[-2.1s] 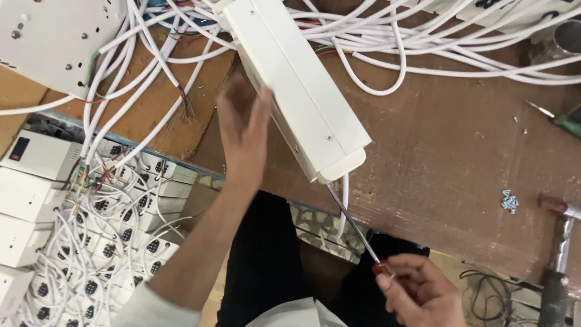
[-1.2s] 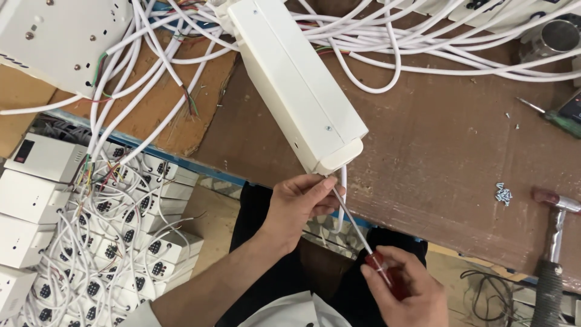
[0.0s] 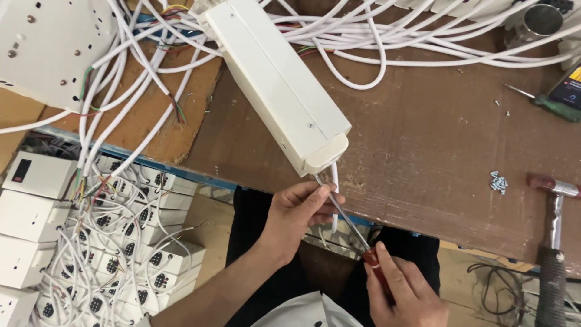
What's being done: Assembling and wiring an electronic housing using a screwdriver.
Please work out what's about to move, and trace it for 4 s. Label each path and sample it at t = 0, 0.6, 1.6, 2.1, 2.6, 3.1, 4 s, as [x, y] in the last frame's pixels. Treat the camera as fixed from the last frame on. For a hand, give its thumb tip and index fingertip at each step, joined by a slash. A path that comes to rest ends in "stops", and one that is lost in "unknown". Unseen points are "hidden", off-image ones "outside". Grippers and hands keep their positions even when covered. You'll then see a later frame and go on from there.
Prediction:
red-handled screwdriver: [369, 253] [369, 258] [367, 255] [368, 254] [359, 260] [359, 256] [364, 252]
left hand: [323, 191]/[335, 191] [322, 191]/[335, 189] [324, 196]/[337, 194] [328, 201]/[342, 203] [320, 201]/[334, 206] [321, 201]/[334, 205] [325, 200]/[342, 207]
right hand: [366, 267]/[379, 244] [371, 278]/[380, 252] [368, 275]/[379, 249] [375, 274]/[381, 239] [539, 103]/outside [518, 141]/[549, 137] [368, 268]/[371, 247]

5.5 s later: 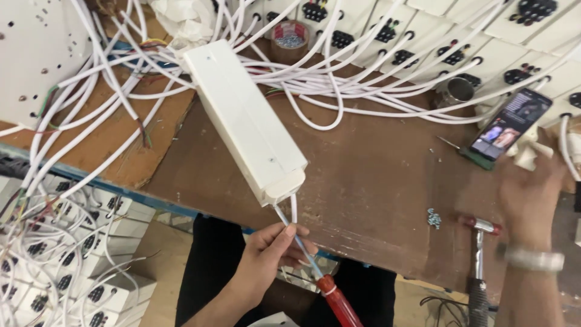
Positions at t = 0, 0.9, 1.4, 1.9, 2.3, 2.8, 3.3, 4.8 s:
left hand: [288, 228]/[305, 235] [295, 232]/[310, 247] [295, 231]/[309, 249] [296, 232]/[312, 245] [285, 224]/[302, 230] [285, 225]/[299, 223] [292, 226]/[304, 238] [294, 228]/[309, 239]
right hand: [502, 160]/[522, 149] [444, 173]/[486, 158] [513, 127]/[556, 115] [378, 302]/[360, 268] [341, 320]/[327, 298] [330, 300]/[336, 279] [327, 299]/[337, 274] [458, 219]/[458, 196]

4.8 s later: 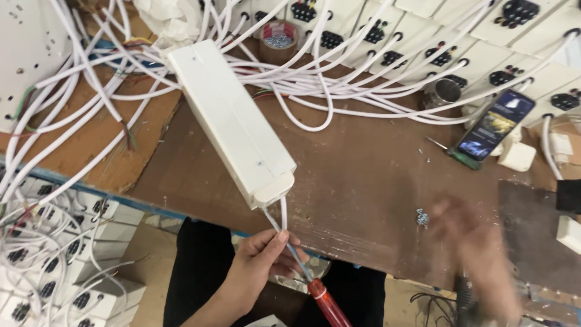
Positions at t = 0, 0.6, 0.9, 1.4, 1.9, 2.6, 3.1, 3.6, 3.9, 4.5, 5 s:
left hand: [280, 234]/[296, 245] [268, 227]/[286, 234] [268, 226]/[286, 233] [265, 227]/[285, 228] [272, 230]/[290, 236] [269, 231]/[287, 234] [266, 229]/[285, 232] [265, 231]/[282, 231] [275, 236]/[291, 239] [291, 249]/[304, 259] [286, 245]/[301, 256]
right hand: [443, 220]/[442, 198] [319, 313]/[325, 286] [314, 307]/[324, 282] [316, 303]/[329, 276] [329, 280]/[321, 283] [331, 305]/[323, 283] [343, 291]/[319, 283] [330, 295]/[320, 286] [310, 301]/[321, 277] [314, 302]/[325, 273] [442, 160]/[476, 146]

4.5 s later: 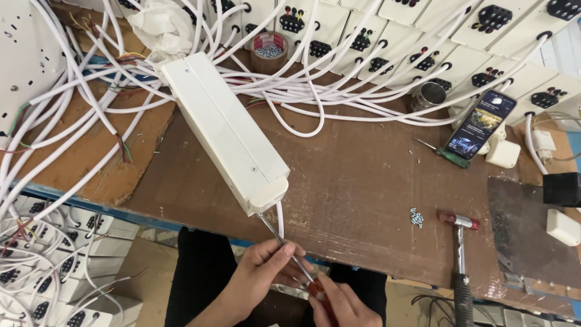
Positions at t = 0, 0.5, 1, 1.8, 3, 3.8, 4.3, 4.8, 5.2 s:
left hand: [289, 247]/[302, 257] [284, 243]/[299, 253] [283, 245]/[298, 254] [277, 237]/[293, 240] [277, 240]/[290, 245] [272, 226]/[287, 230] [262, 220]/[279, 222] stops
right hand: [313, 299]/[323, 270] [430, 155]/[462, 140] [487, 123]/[515, 113] [323, 300]/[329, 278] [428, 138]/[466, 122] [319, 323]/[310, 293] [317, 296]/[326, 271] [330, 292]/[325, 275] [311, 293]/[322, 271]

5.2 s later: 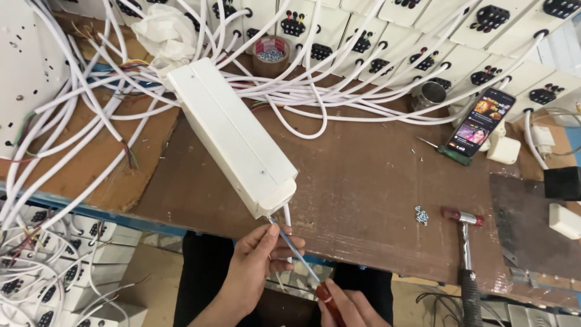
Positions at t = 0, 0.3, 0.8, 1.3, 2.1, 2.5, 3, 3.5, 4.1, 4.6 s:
left hand: [271, 227]/[288, 232] [271, 224]/[287, 229] [271, 224]/[289, 229] [269, 225]/[288, 231] [266, 222]/[285, 227] [265, 223]/[283, 228] [264, 221]/[280, 220] [268, 229]/[279, 226] stops
right hand: [320, 299]/[330, 276] [339, 300]/[325, 292] [341, 301]/[324, 294] [334, 304]/[314, 295] [321, 303]/[333, 277] [314, 305]/[323, 280] [321, 304]/[319, 283] [318, 302]/[327, 280] [456, 122]/[496, 107] [471, 122]/[522, 114]

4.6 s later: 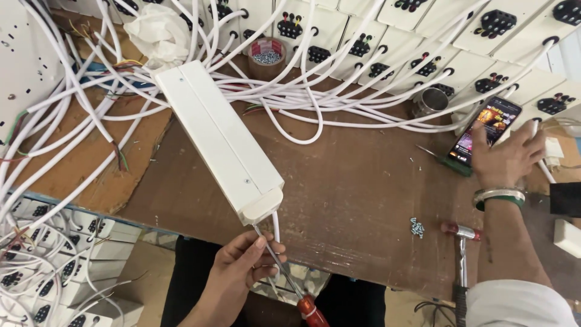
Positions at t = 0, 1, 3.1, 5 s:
red-handled screwdriver: [304, 301] [306, 301] [299, 288] [288, 295]
black smartphone: [484, 132] [496, 124] [371, 220] hidden
left hand: [258, 239]/[271, 238] [262, 242]/[275, 240] [255, 232]/[268, 228] [245, 233]/[260, 231]
right hand: [476, 129]/[532, 122] [470, 132]/[518, 128] [442, 314]/[425, 280] unknown

